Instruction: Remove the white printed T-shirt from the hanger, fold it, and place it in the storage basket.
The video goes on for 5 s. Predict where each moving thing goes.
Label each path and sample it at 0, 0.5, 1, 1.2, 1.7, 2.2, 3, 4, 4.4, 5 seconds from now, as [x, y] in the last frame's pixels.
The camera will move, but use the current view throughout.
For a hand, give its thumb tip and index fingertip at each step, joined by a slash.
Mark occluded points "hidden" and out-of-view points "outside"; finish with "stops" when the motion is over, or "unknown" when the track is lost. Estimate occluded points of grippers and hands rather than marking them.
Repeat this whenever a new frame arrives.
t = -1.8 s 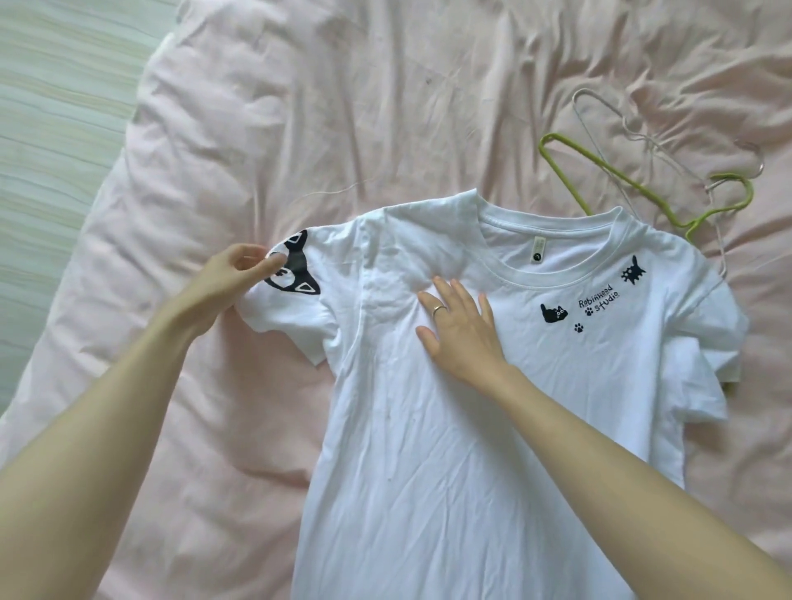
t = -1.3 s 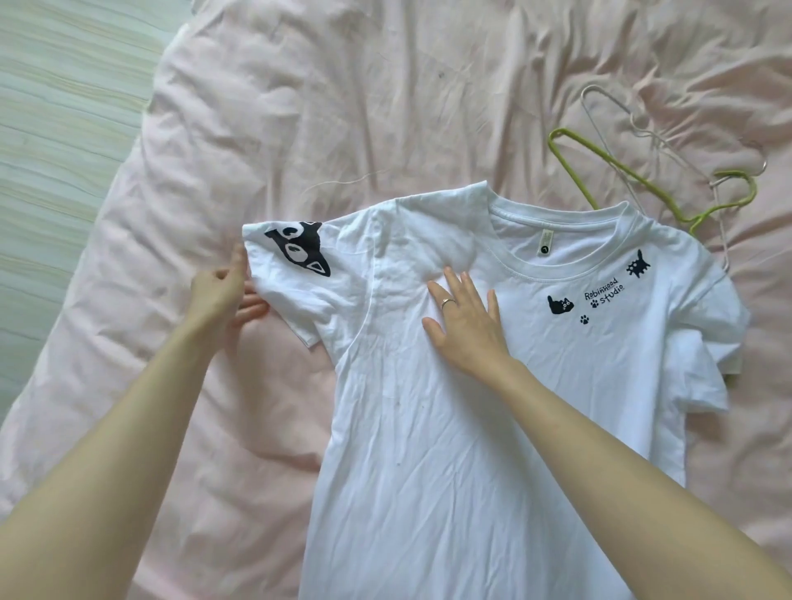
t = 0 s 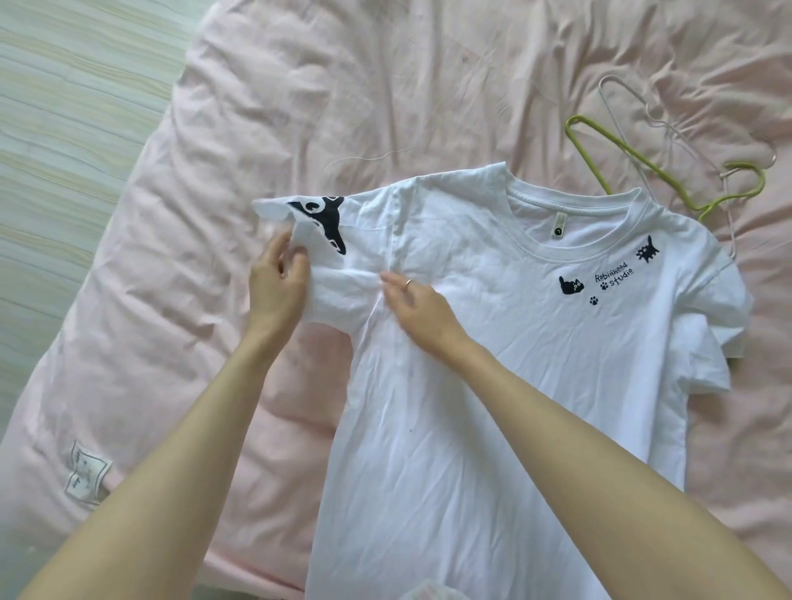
white printed T-shirt: [514, 414] [517, 416] [505, 402] [503, 395] [512, 400] [515, 415] [528, 426] [546, 434] [540, 432] [556, 424]
left hand: [299, 250]/[308, 226] [432, 293]/[421, 280] [383, 319]/[385, 328] [379, 316]/[378, 320] [467, 337]/[461, 296] [584, 377]/[584, 340] [579, 377]/[578, 337] [583, 300]/[585, 311] [727, 304]/[687, 260] [702, 279]/[655, 265]
right hand: [386, 282]/[381, 272] [527, 254]/[524, 255] [420, 191]/[436, 208] [406, 189]/[413, 205] [563, 295]/[557, 288] [736, 360]/[707, 370] [789, 380]/[773, 371] [646, 396]/[634, 375] [696, 379]/[681, 382] [700, 386]/[677, 406]

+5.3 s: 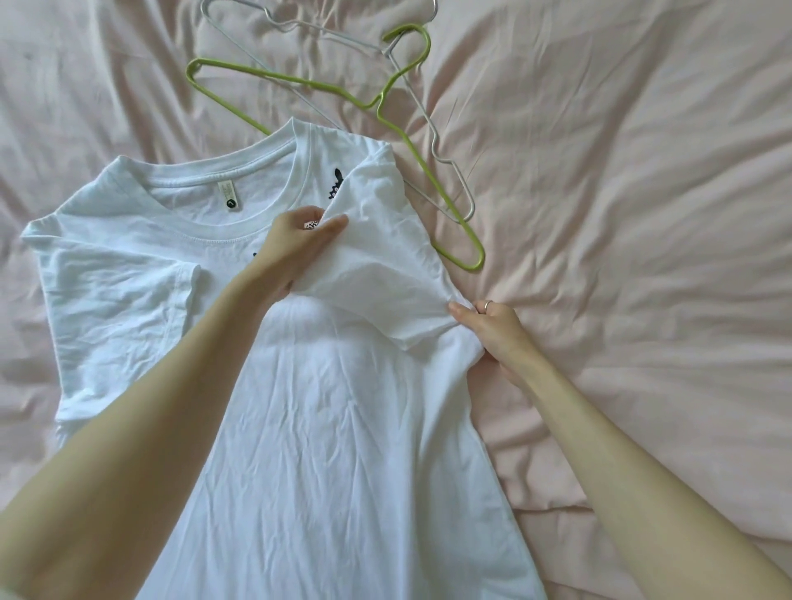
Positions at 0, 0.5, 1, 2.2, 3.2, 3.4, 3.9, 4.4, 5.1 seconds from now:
white printed T-shirt: [285, 421] [281, 424] [276, 422] [264, 439] [300, 512] [308, 541] [270, 519] [258, 533] [279, 532]
left hand: [345, 215]/[341, 226] [325, 245]/[319, 258] [307, 263]/[298, 259] [371, 534]/[380, 488] outside outside outside outside outside
right hand: [444, 305]/[447, 319] [412, 341]/[403, 309] [415, 343]/[407, 331] [510, 551]/[512, 534] outside/[611, 588] outside/[514, 593] outside outside outside

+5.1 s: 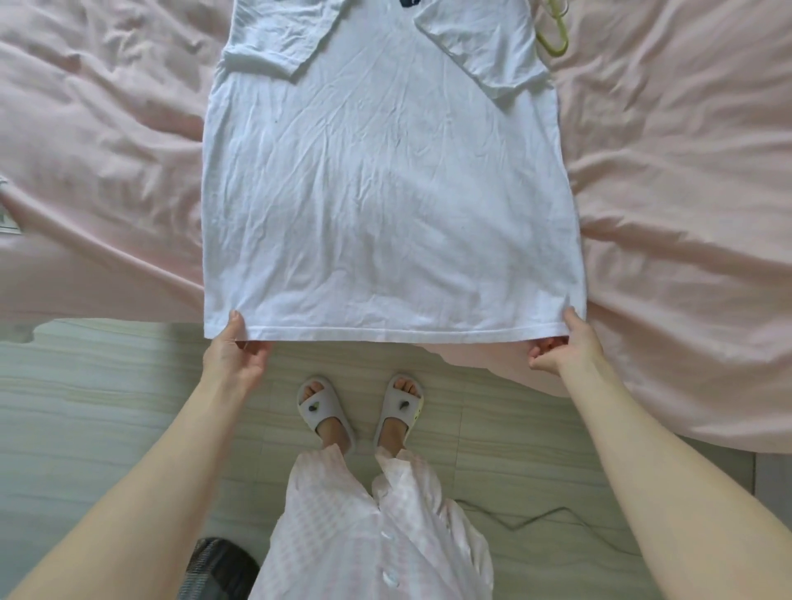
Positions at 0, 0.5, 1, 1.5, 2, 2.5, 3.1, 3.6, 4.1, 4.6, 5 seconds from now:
white printed T-shirt: [390, 142] [398, 142] [387, 48] outside outside [387, 8] [378, 30] [380, 25] [396, 16] outside outside
left hand: [247, 307]/[251, 309] [216, 310]/[216, 309] [148, 31]/[141, 40] outside outside outside [313, 44]/[310, 29] [332, 108]/[323, 97] [248, 86]/[241, 109] outside [540, 40]/[541, 19]
right hand: [559, 301]/[552, 314] [600, 314]/[600, 312] [694, 96]/[679, 104] outside outside outside [498, 71]/[505, 64] [526, 127]/[531, 123] [430, 102]/[429, 96] [416, 62]/[411, 69] outside/[527, 11]

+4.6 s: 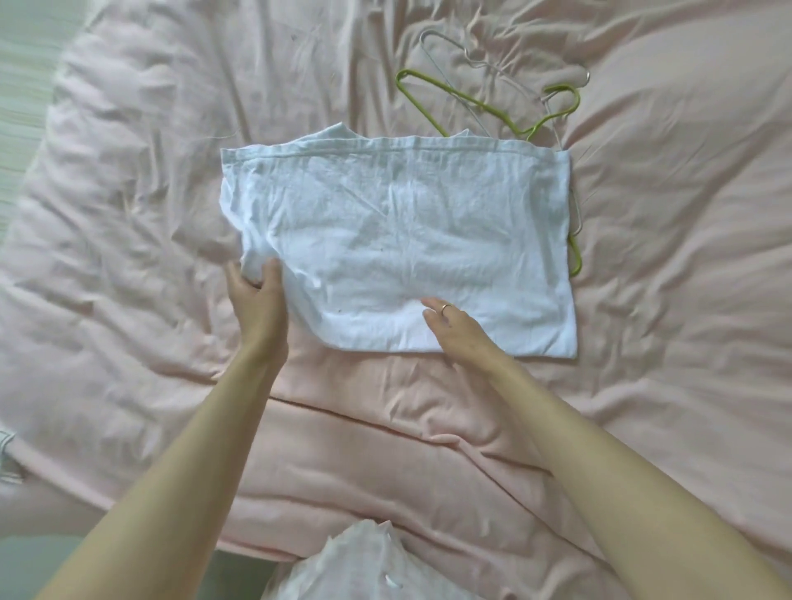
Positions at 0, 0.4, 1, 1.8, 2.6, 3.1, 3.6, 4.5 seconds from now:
white printed T-shirt: [402, 245] [486, 234] [491, 244] [487, 282] [504, 288] [484, 279] [417, 358] outside
left hand: [274, 260]/[266, 258] [556, 330]/[557, 298] [411, 321]/[401, 308] [415, 350]/[412, 360] [420, 257]/[426, 264] [427, 251]/[410, 268] [339, 353]/[342, 348] outside
right hand: [425, 308]/[421, 295] [601, 259]/[541, 268] [562, 318]/[563, 327] [537, 366]/[536, 368] [600, 289]/[592, 297] [557, 268]/[536, 283] [474, 356]/[464, 355] outside

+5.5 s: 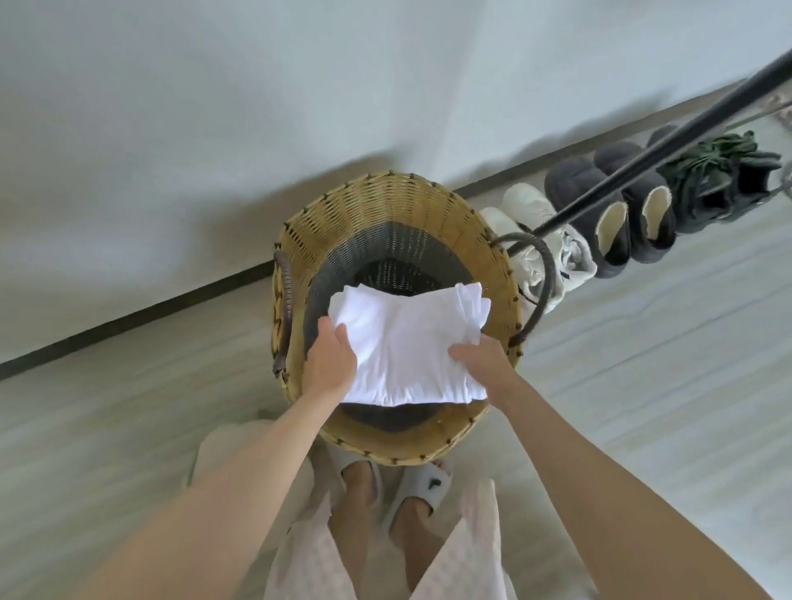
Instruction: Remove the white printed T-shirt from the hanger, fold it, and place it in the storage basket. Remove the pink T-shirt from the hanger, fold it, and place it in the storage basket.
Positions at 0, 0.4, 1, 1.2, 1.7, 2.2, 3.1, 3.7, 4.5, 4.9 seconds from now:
white printed T-shirt: [408, 346] [390, 323] [389, 327] [392, 333] [392, 333] hidden hidden hidden hidden hidden
left hand: [339, 320]/[323, 311] [341, 318]/[338, 321] [348, 326]/[343, 323] [363, 312]/[366, 306] [525, 101]/[539, 119] unknown
right hand: [448, 340]/[459, 335] [428, 320]/[423, 318] [426, 319]/[433, 321] [419, 301]/[416, 312] [659, 159]/[635, 197] unknown

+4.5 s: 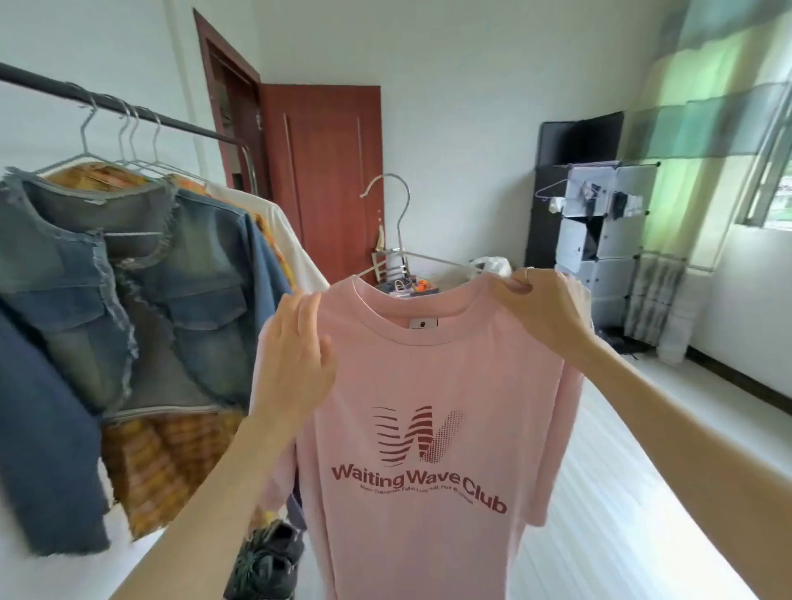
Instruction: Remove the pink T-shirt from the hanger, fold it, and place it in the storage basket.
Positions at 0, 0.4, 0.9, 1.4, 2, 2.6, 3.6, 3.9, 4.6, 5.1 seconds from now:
pink printed T-shirt: [421, 464] outside hidden hidden hidden hidden hidden hidden hidden hidden
white wire hanger: [403, 262] outside hidden hidden hidden hidden hidden hidden hidden hidden
left hand: [321, 336]/[316, 293] [704, 344]/[690, 335] unknown
right hand: [497, 276]/[536, 301] outside unknown

